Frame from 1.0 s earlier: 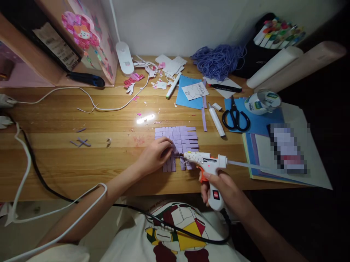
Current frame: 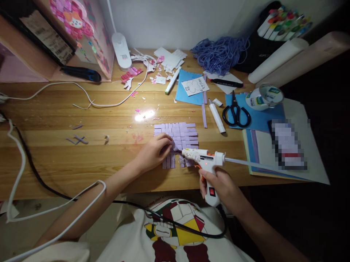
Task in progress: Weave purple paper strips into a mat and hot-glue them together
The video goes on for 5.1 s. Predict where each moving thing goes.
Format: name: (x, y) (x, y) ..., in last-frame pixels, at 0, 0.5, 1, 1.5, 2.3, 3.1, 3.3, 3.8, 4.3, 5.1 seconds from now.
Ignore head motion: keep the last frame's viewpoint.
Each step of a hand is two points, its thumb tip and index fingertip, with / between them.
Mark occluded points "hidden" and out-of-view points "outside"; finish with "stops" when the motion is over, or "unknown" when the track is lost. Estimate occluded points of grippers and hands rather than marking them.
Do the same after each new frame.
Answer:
white hot glue gun: (207, 159) (212, 163) (214, 164) (218, 162) (220, 159) (125, 135) (70, 127) (47, 118) stops
small white paper piece: hidden hidden hidden hidden hidden hidden hidden hidden (131, 147) (199, 155)
left hand: (171, 146)/(174, 149) (173, 152)/(176, 153) (174, 154)/(177, 156) (174, 156)/(178, 156) (175, 158)/(178, 156) (110, 171)/(113, 163) (59, 148)/(63, 144) (51, 135)/(44, 132) (125, 151)/(127, 152) (182, 179)/(179, 155)
right hand: (197, 169)/(203, 190) (204, 170)/(198, 179) (207, 171)/(200, 178) (211, 169)/(201, 173) (215, 166)/(205, 168) (105, 184)/(108, 157) (113, 232)/(103, 229) (151, 205)/(143, 214) (166, 168)/(159, 164) (208, 160)/(205, 158)

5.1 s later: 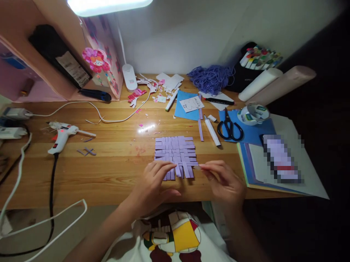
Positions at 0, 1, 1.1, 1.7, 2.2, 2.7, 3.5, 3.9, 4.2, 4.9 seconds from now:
small white paper piece: (196, 167) (180, 159) (180, 159) (178, 160) (178, 162) (181, 161) (178, 162) (177, 163) (178, 164) (210, 155)
left hand: (181, 189)/(178, 167) (175, 155)/(175, 157) (175, 155)/(176, 157) (175, 155)/(175, 157) (176, 155)/(176, 157) (175, 154)/(176, 156) (175, 154)/(176, 156) (176, 154)/(176, 156) (176, 154)/(176, 156) (179, 164)/(176, 159)
right hand: (203, 171)/(200, 169) (182, 158)/(180, 159) (183, 158)/(181, 159) (182, 159)/(180, 160) (183, 164)/(180, 166) (183, 158)/(181, 160) (183, 160)/(180, 163) (183, 163)/(179, 166) (183, 165)/(180, 167) (210, 155)/(211, 158)

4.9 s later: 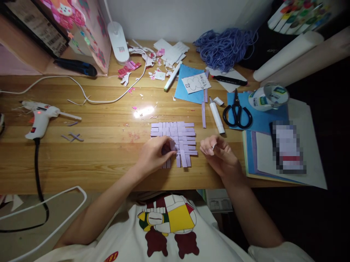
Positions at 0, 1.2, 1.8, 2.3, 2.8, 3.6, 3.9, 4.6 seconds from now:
small white paper piece: (212, 146) (213, 150) (202, 131) (195, 98) stops
left hand: (175, 153)/(173, 147) (172, 165)/(177, 158) (173, 182)/(179, 166) (163, 171)/(171, 157) (163, 173)/(170, 158) (160, 182)/(167, 163) (159, 179)/(167, 164) (161, 181)/(170, 165)
right hand: (213, 146)/(213, 149) (217, 147)/(216, 148) (206, 125)/(206, 126) (182, 159)/(173, 151) (184, 162)/(174, 152) (181, 164)/(170, 155) (181, 165)/(169, 155) (180, 168)/(171, 159)

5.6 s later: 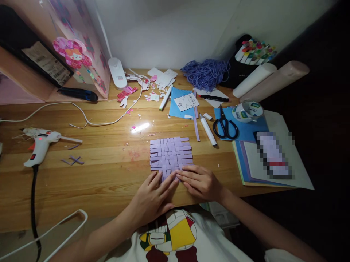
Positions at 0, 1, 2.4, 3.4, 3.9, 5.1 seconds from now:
white hot glue gun: (43, 139) (43, 139) (43, 139) (43, 139) (68, 143) (220, 178)
left hand: (174, 205)/(179, 181) (174, 207)/(180, 182) (180, 205)/(187, 179) (63, 156)/(32, 156) (67, 179)/(62, 184) (178, 184)/(176, 170)
right hand: (186, 182)/(177, 178) (191, 183)/(182, 176) (193, 172)/(186, 156) (200, 170)/(200, 158) (190, 202)/(178, 201) (208, 184)/(202, 179)

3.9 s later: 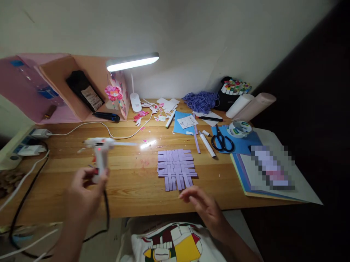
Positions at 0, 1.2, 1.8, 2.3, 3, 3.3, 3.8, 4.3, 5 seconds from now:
white hot glue gun: (101, 148) (219, 181) (213, 182) (198, 165) (198, 166) (228, 180) (223, 193) (216, 183) (209, 191)
left hand: (104, 169)/(98, 174) (183, 189)/(181, 175) (175, 188)/(182, 180) (177, 190)/(183, 182) (183, 192)/(183, 183) (187, 184)/(186, 171) (181, 177)/(184, 176) (183, 173)/(185, 174) (182, 168)/(182, 172)
right hand: (192, 197)/(183, 196) (208, 185)/(203, 183) (204, 184)/(199, 183) (190, 167)/(187, 166) (189, 169)/(186, 168) (214, 181)/(208, 180) (213, 196)/(206, 194) (206, 186)/(203, 185) (201, 196)/(202, 208)

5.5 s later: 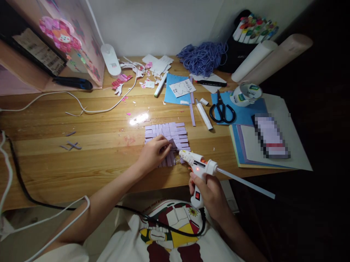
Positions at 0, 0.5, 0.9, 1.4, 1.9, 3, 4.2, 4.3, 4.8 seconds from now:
white hot glue gun: (199, 166) (198, 166) (202, 168) (209, 166) (216, 163) (163, 139) (97, 120) stops
left hand: (171, 145)/(171, 150) (172, 147)/(173, 150) (174, 154)/(172, 155) (175, 157)/(178, 154) (176, 160)/(177, 159) (152, 168)/(154, 162) (177, 169)/(183, 158) stops
right hand: (190, 173)/(193, 191) (190, 172)/(193, 190) (192, 172)/(189, 181) (198, 171)/(194, 178) (205, 169)/(198, 171) (157, 164)/(151, 157) (185, 157)/(184, 160) stops

